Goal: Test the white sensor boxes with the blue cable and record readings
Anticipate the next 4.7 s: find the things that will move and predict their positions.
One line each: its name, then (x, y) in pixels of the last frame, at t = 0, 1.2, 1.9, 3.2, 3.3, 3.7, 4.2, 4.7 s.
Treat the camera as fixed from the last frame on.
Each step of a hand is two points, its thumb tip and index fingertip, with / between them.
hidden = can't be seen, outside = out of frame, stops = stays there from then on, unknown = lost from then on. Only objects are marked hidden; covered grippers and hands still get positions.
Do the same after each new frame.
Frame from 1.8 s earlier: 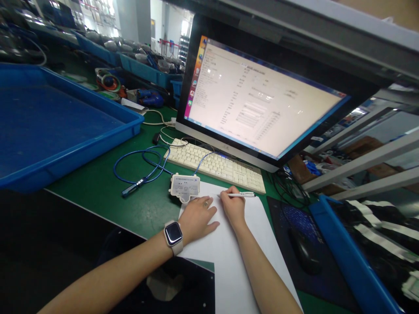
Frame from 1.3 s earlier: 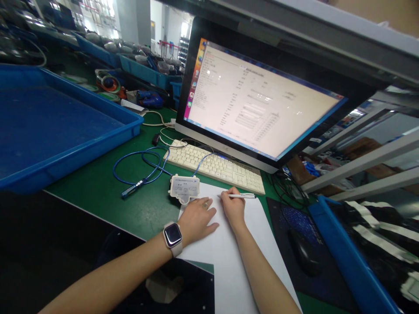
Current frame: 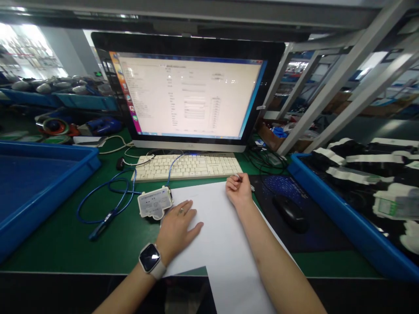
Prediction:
white pen: (244, 182) (242, 182) (241, 184) (218, 187) stops
right hand: (236, 173)/(240, 179) (233, 174)/(237, 180) (231, 175)/(236, 180) (206, 190)/(210, 194) stops

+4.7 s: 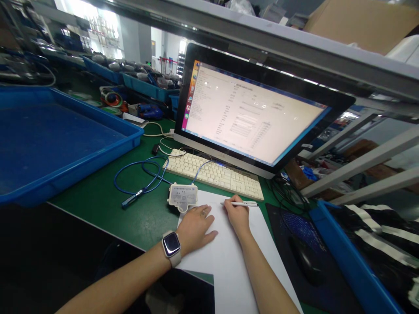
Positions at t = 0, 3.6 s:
white pen: (241, 204) outside
right hand: (227, 201)/(228, 207) outside/(352, 298)

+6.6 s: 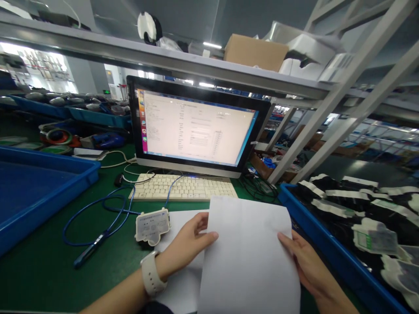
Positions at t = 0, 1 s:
white printed paper sheet: (249, 266) (267, 301)
left hand: (221, 235)/(218, 219) (247, 260)/(243, 242)
right hand: (276, 233)/(268, 225) (288, 248)/(262, 220)

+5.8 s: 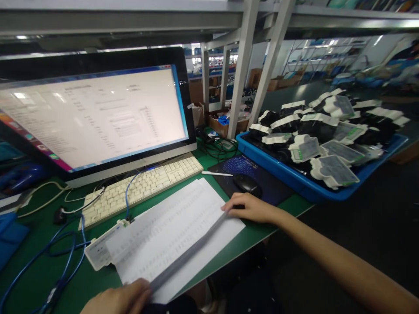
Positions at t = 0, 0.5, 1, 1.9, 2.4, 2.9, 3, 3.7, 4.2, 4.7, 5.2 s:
white printed paper sheet: (172, 240) (168, 236) (169, 232) (165, 231) (164, 232) (166, 234) (166, 234) (165, 235) (166, 235) (165, 232) (165, 232)
right hand: (228, 213)/(225, 213) (221, 203)/(224, 205) (219, 204)/(223, 204) (223, 207)/(224, 205) (224, 206)/(224, 202) (224, 243)/(216, 227) (224, 241)/(215, 225) (234, 227)/(226, 214) (234, 228)/(223, 210) (229, 239)/(218, 221) (225, 237)/(218, 218)

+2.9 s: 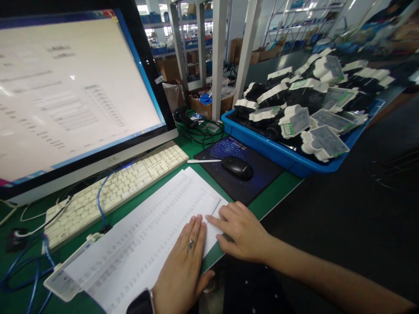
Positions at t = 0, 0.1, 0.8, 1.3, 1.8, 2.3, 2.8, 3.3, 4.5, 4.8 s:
right hand: (218, 237)/(208, 220) (218, 235)/(207, 219) (227, 217)/(217, 204) (227, 219)/(214, 201) (222, 231)/(210, 215) (218, 231)/(208, 211) (220, 226)/(211, 210) (224, 227)/(214, 208) (222, 228)/(213, 206) (222, 227)/(217, 201)

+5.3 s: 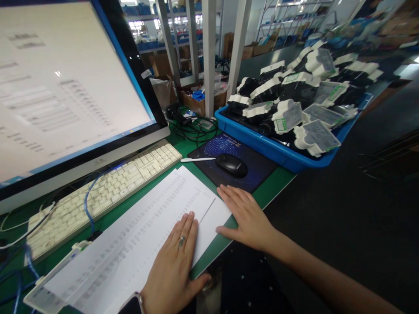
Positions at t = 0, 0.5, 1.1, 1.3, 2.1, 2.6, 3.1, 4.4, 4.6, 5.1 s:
white printed paper sheet: (139, 242) (138, 242) (138, 242) (138, 241) (139, 241) (139, 240) (140, 240) (136, 255) (121, 272) (134, 264)
right hand: (216, 228)/(218, 190) (217, 229)/(209, 203) (216, 229)/(209, 204) (216, 228)/(209, 204) (217, 228)/(210, 204) (217, 228)/(211, 203) (219, 226)/(215, 200) unknown

